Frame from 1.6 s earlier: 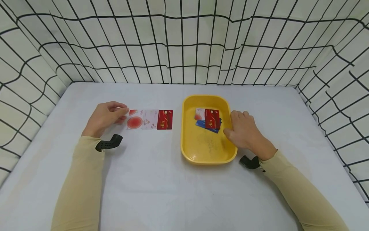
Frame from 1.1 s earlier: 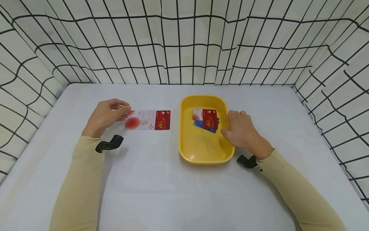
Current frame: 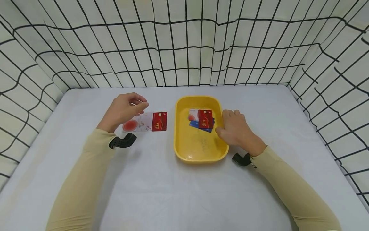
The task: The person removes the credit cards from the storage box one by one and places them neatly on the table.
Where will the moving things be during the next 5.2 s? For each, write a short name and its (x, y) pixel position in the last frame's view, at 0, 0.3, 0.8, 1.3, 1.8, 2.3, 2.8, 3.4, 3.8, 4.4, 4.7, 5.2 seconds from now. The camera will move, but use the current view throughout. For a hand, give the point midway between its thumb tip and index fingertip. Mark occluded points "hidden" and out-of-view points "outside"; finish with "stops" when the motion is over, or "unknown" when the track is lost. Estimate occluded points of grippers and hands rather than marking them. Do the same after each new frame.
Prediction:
left hand: (140, 104) (147, 102) (159, 99) (172, 95) (184, 94) (191, 94) (195, 97) (198, 104) (198, 108) (200, 113) (200, 116) (200, 117)

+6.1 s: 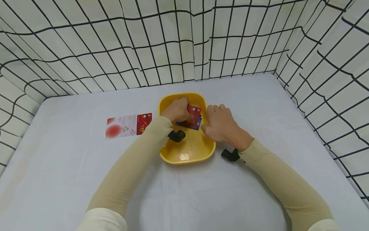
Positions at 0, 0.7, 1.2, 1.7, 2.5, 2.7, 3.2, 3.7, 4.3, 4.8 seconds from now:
red VIP card: (194, 116) (193, 115) (191, 116) (190, 117) (190, 115) (189, 114) (187, 113) (184, 114) (179, 114) (174, 113)
left hand: (185, 115) (183, 110) (182, 107) (181, 107) (181, 105) (179, 105) (177, 104) (174, 105) (169, 105) (163, 105)

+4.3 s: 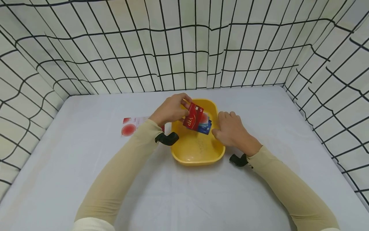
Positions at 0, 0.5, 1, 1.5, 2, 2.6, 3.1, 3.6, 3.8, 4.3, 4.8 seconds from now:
red VIP card: (193, 117) (189, 116) (183, 116) (175, 115) (168, 115) (158, 113) (150, 113) (146, 114) (145, 115) (138, 114) (130, 113)
left hand: (184, 108) (179, 108) (173, 108) (165, 107) (156, 107) (146, 105) (138, 106) (134, 107) (133, 107) (126, 105) (117, 105)

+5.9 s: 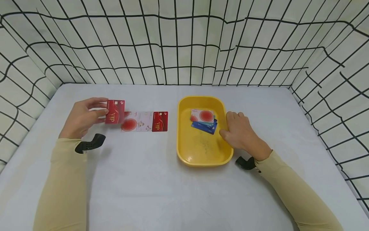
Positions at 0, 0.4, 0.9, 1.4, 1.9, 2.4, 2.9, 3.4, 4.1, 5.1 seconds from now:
red VIP card: (115, 112) (113, 116) (112, 119) (113, 120) (113, 121) (113, 121) stops
left hand: (102, 104) (99, 109) (99, 111) (99, 113) (100, 114) (100, 114) (99, 110) (99, 107) (111, 101) (132, 98)

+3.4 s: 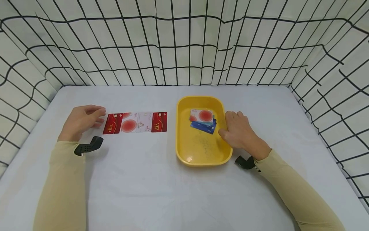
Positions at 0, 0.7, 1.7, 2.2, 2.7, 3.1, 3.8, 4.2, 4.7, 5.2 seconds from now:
left hand: (98, 108) (110, 103) (131, 99) (146, 97) (164, 92) (178, 93) (192, 99) (197, 104) (198, 108) (200, 112)

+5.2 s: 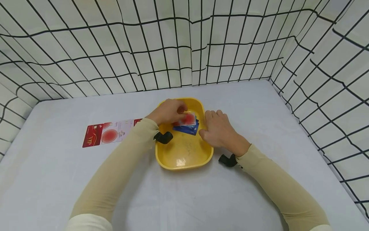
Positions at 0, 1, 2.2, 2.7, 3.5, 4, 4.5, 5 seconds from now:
white and pink card with red circle: (186, 119) (186, 121) (187, 121) (186, 122) (184, 125) stops

